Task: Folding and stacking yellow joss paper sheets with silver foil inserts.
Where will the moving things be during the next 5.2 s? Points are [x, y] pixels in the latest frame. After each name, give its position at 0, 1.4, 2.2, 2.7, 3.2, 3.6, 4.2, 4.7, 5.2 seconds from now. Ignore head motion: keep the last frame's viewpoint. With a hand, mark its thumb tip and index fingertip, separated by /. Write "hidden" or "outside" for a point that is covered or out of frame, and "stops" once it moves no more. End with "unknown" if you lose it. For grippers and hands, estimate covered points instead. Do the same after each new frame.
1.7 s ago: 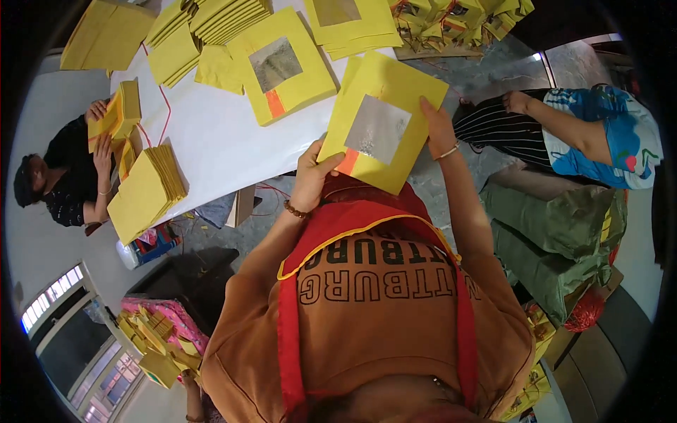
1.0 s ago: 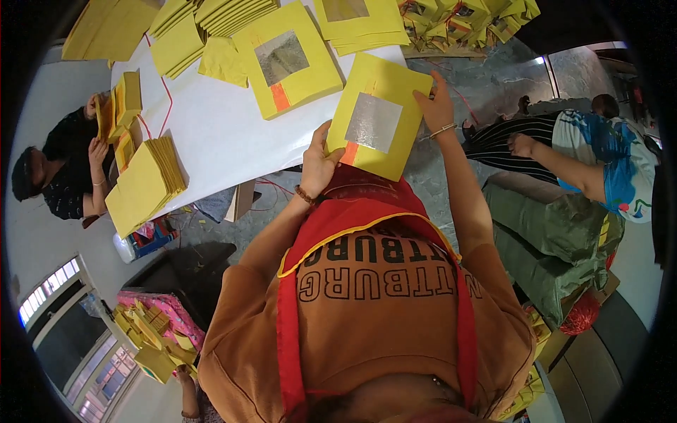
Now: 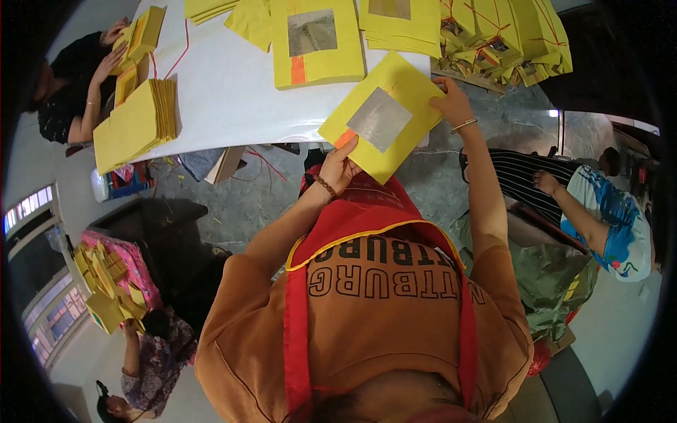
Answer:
yellow joss paper bundle with silver foil: [382, 116] [275, 115] [243, 105] [231, 126] [254, 127] [255, 126] [246, 116] [240, 115] [239, 121]
left hand: [354, 141]/[362, 139] [236, 115]/[245, 103] [193, 148]/[185, 135] [216, 150]/[215, 123] [230, 151]/[229, 134] [235, 156]/[231, 136] [224, 143]/[217, 128] [217, 141]/[216, 119] [224, 148]/[226, 134]
right hand: [431, 100]/[432, 85] [309, 133]/[311, 120] [264, 125]/[261, 119] [273, 106]/[258, 114] [267, 110]/[265, 103] [264, 112]/[265, 100] [266, 125]/[269, 111] [263, 128]/[267, 109] [271, 139]/[253, 130]

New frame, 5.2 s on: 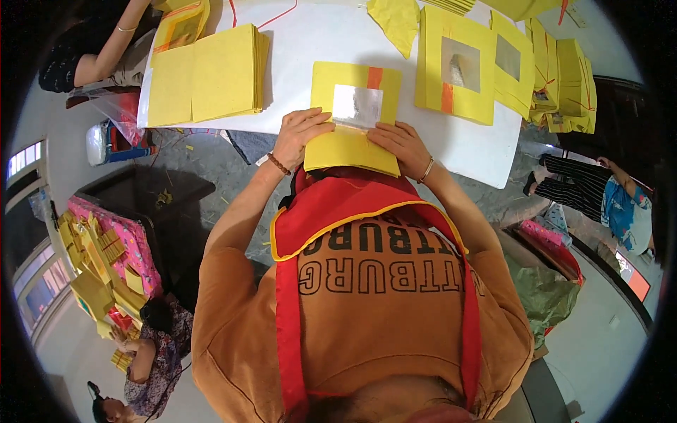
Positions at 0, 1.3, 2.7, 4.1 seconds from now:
yellow joss paper bundle with silver foil: [354, 116] [354, 92] [352, 89] [343, 39]
left hand: [324, 139]/[332, 125] [322, 102]/[303, 72] [343, 97]/[349, 67] [313, 55]/[324, 35]
right hand: [386, 147]/[375, 133] [385, 104]/[395, 90] [344, 102]/[355, 77] [385, 33]/[383, 20]

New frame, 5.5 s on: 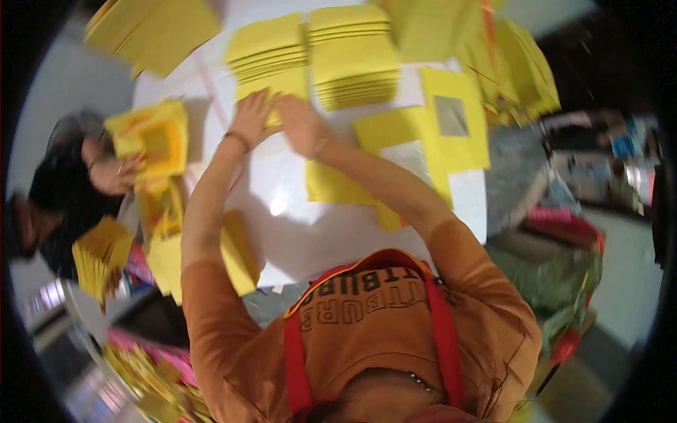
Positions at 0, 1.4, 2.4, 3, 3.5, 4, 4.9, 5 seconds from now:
yellow joss paper bundle with silver foil: [273, 104] [279, 116] [279, 116] [279, 116] hidden hidden hidden hidden
crumpled yellow joss sheet with foil: hidden hidden hidden hidden [121, 360] [132, 345] [110, 350] [110, 349]
left hand: [282, 127]/[279, 93] [348, 162]/[342, 133] [273, 370]/[267, 362] [179, 347]/[173, 336] [127, 357]/[124, 355] [139, 346]/[137, 349] [115, 354]/[114, 351] [114, 354]/[114, 350]
right hand: [286, 127]/[281, 107] [382, 249]/[362, 233] [279, 385]/[274, 381] [188, 345]/[185, 339] [139, 325]/[139, 321] [125, 314]/[126, 310] [107, 346]/[107, 345] [107, 345]/[107, 344]

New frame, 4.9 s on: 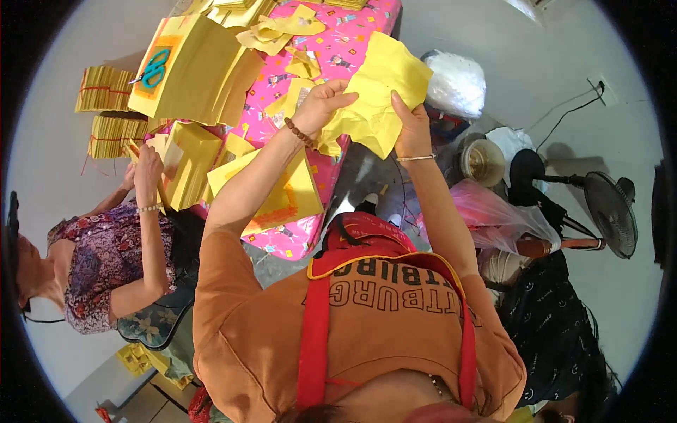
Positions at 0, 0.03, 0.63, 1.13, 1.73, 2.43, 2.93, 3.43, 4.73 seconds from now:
crumpled yellow joss sheet with foil: [379, 93] [381, 94] [437, 147] [435, 150] [389, 148] [366, 152] [370, 159] [376, 181] [318, 417]
torn yellow joss sheet: [294, 23] [294, 23] hidden hidden [260, 44] [386, 115] [395, 120] [409, 157] outside
long yellow joss sheet with two foil squares: [293, 104] [293, 104] [293, 104] [286, 101] [265, 110] [273, 104] [275, 82] [224, 97] outside
left hand: [357, 97]/[364, 83] [360, 96]/[366, 82] [348, 117]/[345, 98] [272, 97]/[269, 90] [268, 59]/[273, 47] [281, 113]/[275, 109] [265, 102]/[261, 100] [212, 107]/[219, 81] outside
right hand: [394, 94]/[392, 80] [398, 94]/[394, 82] [456, 158]/[450, 145] [456, 175]/[448, 166] [420, 139]/[415, 132] [413, 123]/[410, 115] [419, 133]/[417, 123] [432, 165]/[434, 150] outside

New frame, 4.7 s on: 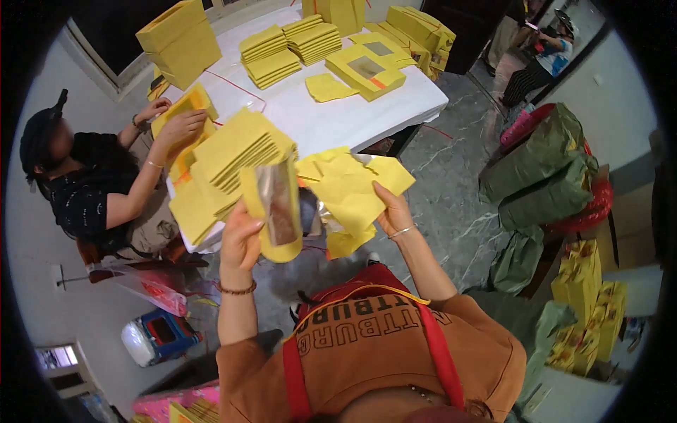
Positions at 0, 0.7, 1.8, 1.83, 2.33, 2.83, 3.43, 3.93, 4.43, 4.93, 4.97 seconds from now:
crumpled yellow joss sheet with foil: [341, 224] [321, 138] [290, 130] stops
torn yellow joss sheet: [354, 185] [331, 86] [314, 69] stops
long yellow joss sheet with two foil squares: [275, 206] [278, 80] [342, 62] [340, 69] [347, 75] [371, 66] [362, 66] [372, 82] [330, 97] [323, 109] [323, 110]
left hand: [262, 222]/[263, 186] [271, 113]/[253, 98] [343, 86]/[338, 75] [341, 83]/[334, 72] [329, 87]/[327, 87] [351, 89]/[353, 83] [359, 86]/[351, 83] [359, 95]/[334, 90] [319, 144]/[301, 137] [325, 151]/[314, 146] [326, 151]/[314, 147]
right hand: [375, 186]/[370, 175] [335, 100]/[326, 94] [356, 68]/[343, 74] [358, 67]/[346, 72] [360, 75]/[354, 74] [368, 64]/[365, 61] [366, 66]/[350, 82] [367, 76]/[351, 85] [334, 74]/[326, 64] [321, 123]/[305, 116] [321, 125]/[304, 117]

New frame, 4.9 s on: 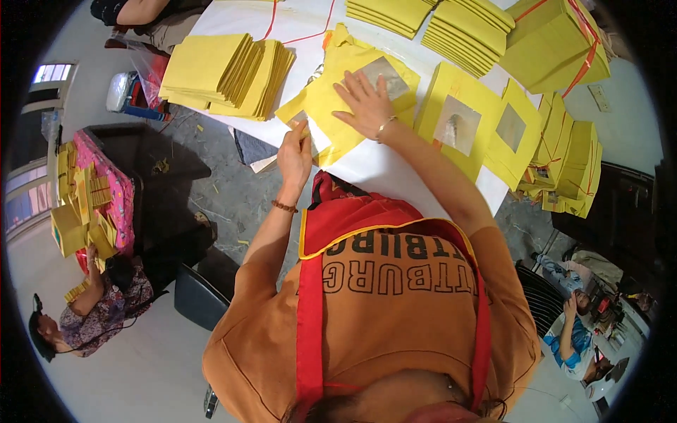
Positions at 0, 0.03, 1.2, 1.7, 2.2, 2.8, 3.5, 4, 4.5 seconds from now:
thick stack of silver-foil joss paper: [456, 124] [456, 124] [462, 128] [469, 132] [469, 134] [467, 133] [467, 132] [466, 130] [473, 129]
long yellow joss sheet with two foil squares: [344, 106] [343, 106] [361, 102] stops
left hand: [306, 137]/[304, 122] [306, 138]/[303, 123] [421, 131]/[414, 119] [426, 170]/[440, 151] [425, 158]/[429, 153] [428, 142]/[424, 140] [427, 140]/[421, 141] [433, 143]/[431, 140] [427, 126]/[447, 122]
right hand: [339, 111]/[337, 86] [339, 111]/[337, 86] [483, 168]/[479, 159] [473, 164]/[478, 153] [447, 178]/[456, 159] [456, 173]/[462, 158] [459, 175]/[469, 154] [464, 163]/[468, 151] [504, 172]/[494, 159]

